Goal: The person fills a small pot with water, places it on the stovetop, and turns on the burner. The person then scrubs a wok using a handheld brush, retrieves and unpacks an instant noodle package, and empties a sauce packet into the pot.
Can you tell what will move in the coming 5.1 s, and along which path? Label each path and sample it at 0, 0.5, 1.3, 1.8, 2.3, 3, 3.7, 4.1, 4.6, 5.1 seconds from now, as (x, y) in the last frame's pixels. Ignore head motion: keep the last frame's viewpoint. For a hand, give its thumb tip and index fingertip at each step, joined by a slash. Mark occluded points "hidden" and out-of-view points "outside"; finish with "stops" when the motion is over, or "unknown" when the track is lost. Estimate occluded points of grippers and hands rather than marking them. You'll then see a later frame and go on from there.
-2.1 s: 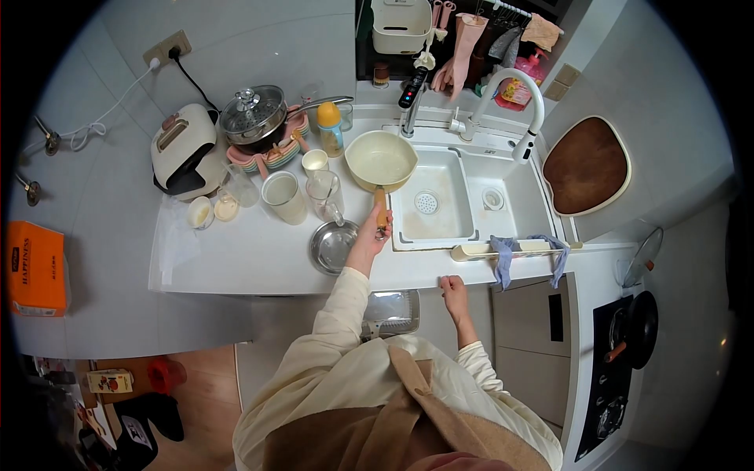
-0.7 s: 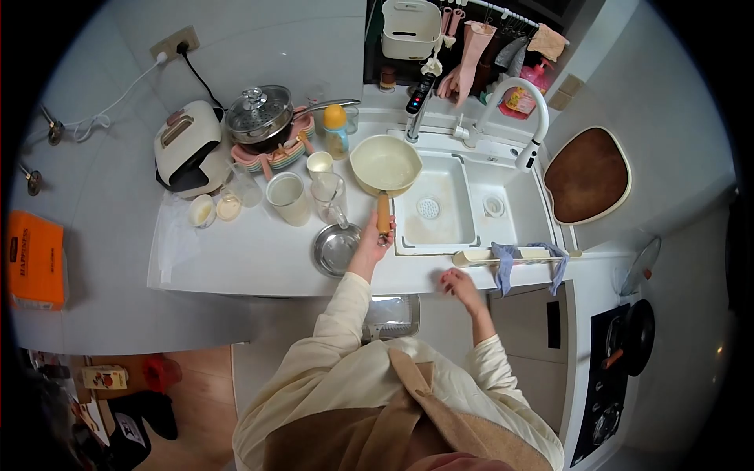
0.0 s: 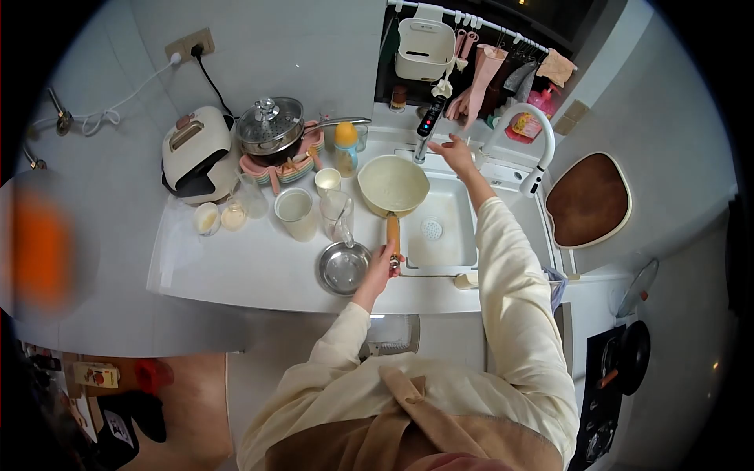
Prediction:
right hand: (427, 144)/(452, 134) (415, 138)/(430, 135) (417, 138)/(432, 134) (418, 138)/(432, 134) (418, 138)/(431, 134) (417, 139)/(432, 131) (430, 154)/(439, 128) (433, 150)/(428, 124) (444, 160)/(440, 133) (463, 287)/(468, 263)

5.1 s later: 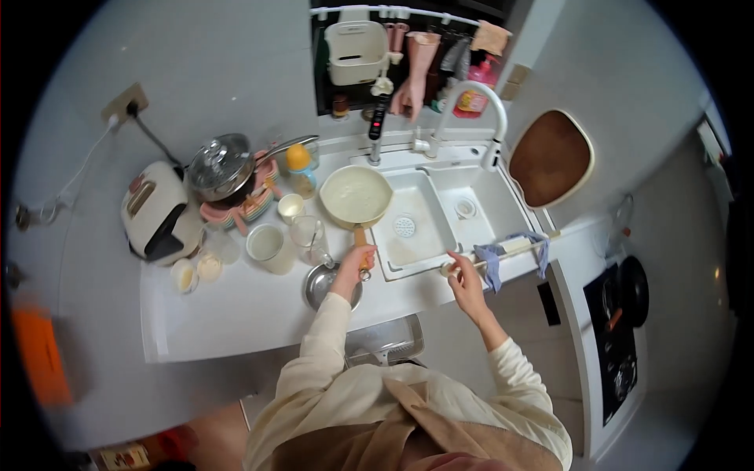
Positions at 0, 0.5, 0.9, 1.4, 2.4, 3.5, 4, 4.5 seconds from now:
cream saucepan with wooden handle: (356, 197) (463, 243) (585, 345) (636, 392) (644, 379) (638, 377) stops
left hand: (375, 247)/(370, 251) (441, 323)/(433, 317) (550, 404)/(548, 397) (615, 420)/(612, 417) (632, 399)/(628, 398) (621, 373)/(619, 374) (600, 347)/(599, 348) (593, 325)/(593, 325)
right hand: (452, 278)/(450, 253) (478, 348)/(469, 355) (537, 417)/(525, 420) (608, 419)/(603, 415) (628, 399)/(625, 398) (609, 367)/(606, 370) stops

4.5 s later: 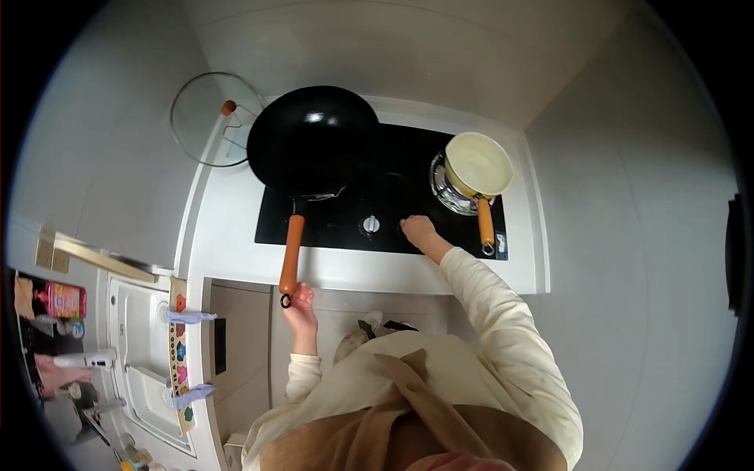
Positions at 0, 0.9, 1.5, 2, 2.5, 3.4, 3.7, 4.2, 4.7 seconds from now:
round wooden scrub brush: hidden hidden hidden hidden hidden (94, 420) (97, 432) outside outside
left hand: (285, 291)/(292, 281) (285, 292)/(289, 284) (287, 354)/(293, 346) (285, 449)/(288, 441) outside outside outside outside outside
right hand: (406, 227)/(407, 226) (405, 228)/(405, 219) (400, 243)/(408, 226) (344, 326)/(344, 313) outside (95, 412)/(90, 409) (96, 422)/(91, 420) (119, 470)/outside outside

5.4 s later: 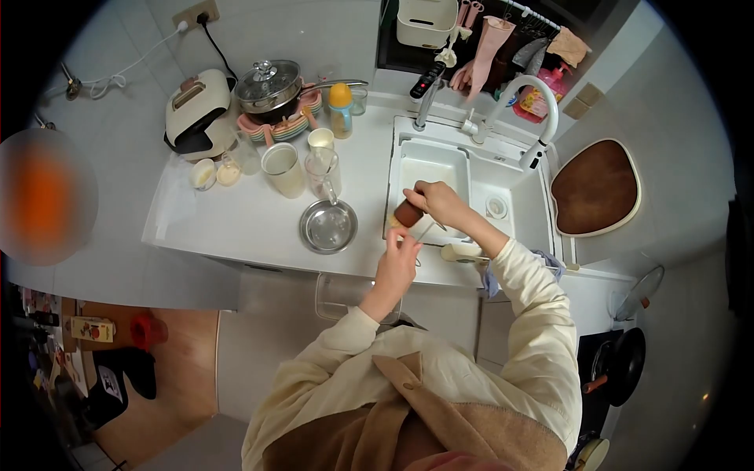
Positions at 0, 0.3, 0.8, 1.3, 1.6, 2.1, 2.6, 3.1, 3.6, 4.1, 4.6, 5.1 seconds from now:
round wooden scrub brush: (408, 213) (417, 181) (466, 244) (558, 364) (623, 410) (624, 377) (633, 363) hidden hidden hidden (636, 360) (638, 354)
wire brush holder: (416, 247) (383, 248) (375, 255) (437, 293) (481, 319) hidden hidden hidden hidden hidden hidden hidden
left hand: (420, 245)/(413, 243) (379, 240)/(378, 237) (364, 252)/(364, 240) (413, 302)/(407, 286) (557, 358)/(559, 350) (599, 392)/(593, 392) (599, 390)/(597, 386) (595, 385)/(594, 381) unknown
right hand: (406, 192)/(419, 199) (425, 166)/(415, 186) (477, 232)/(459, 237) (555, 360)/(547, 352) (614, 411)/(619, 406) (614, 375)/(619, 368) (621, 369)/(625, 361) (635, 357)/(641, 350) (629, 369)/(634, 361) (616, 372)/(621, 363) (619, 365)/(625, 358) (621, 361)/(626, 353)

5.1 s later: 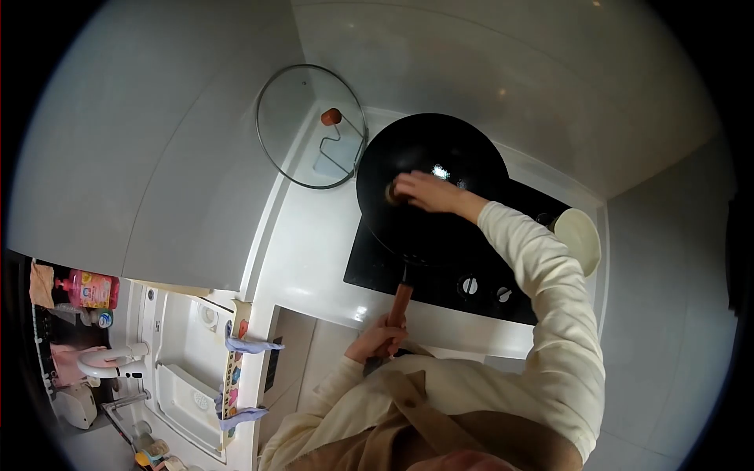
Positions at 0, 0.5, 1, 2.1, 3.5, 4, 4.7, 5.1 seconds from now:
round wooden scrub brush: (397, 192) (439, 215) (438, 212) (468, 189) hidden (414, 140) (425, 139) (394, 141)
right hand: (413, 202)/(400, 193) (443, 218)/(432, 206) (444, 217)/(431, 204) (472, 195)/(461, 184) (450, 174)/(440, 160) (418, 150)/(424, 136) (431, 153)/(431, 137) (407, 157)/(395, 143)

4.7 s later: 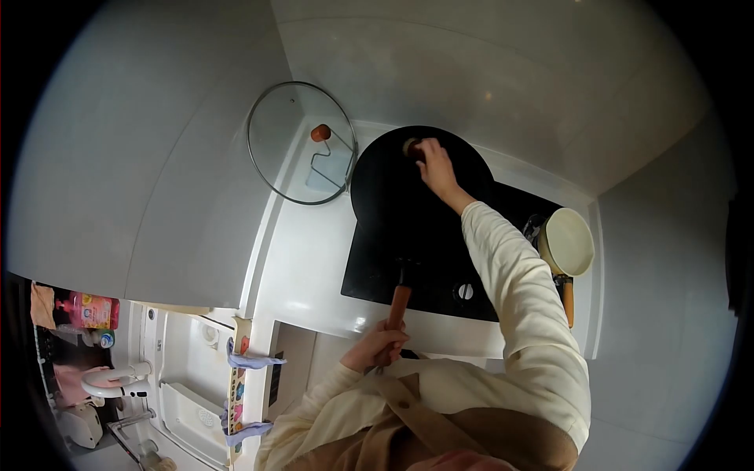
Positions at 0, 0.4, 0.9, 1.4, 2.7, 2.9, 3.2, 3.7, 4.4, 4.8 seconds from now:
round wooden scrub brush: (413, 150) (383, 154) (397, 233) (403, 200) (402, 237) (474, 195) (432, 199) (476, 216) (440, 237) (430, 224)
right hand: (420, 163)/(419, 148) (397, 169)/(385, 156) (401, 240)/(393, 226) (416, 207)/(402, 196) (401, 238)/(396, 229) (478, 204)/(474, 198) (435, 209)/(428, 193) (472, 221)/(472, 211) (446, 236)/(434, 227) (435, 228)/(423, 221)

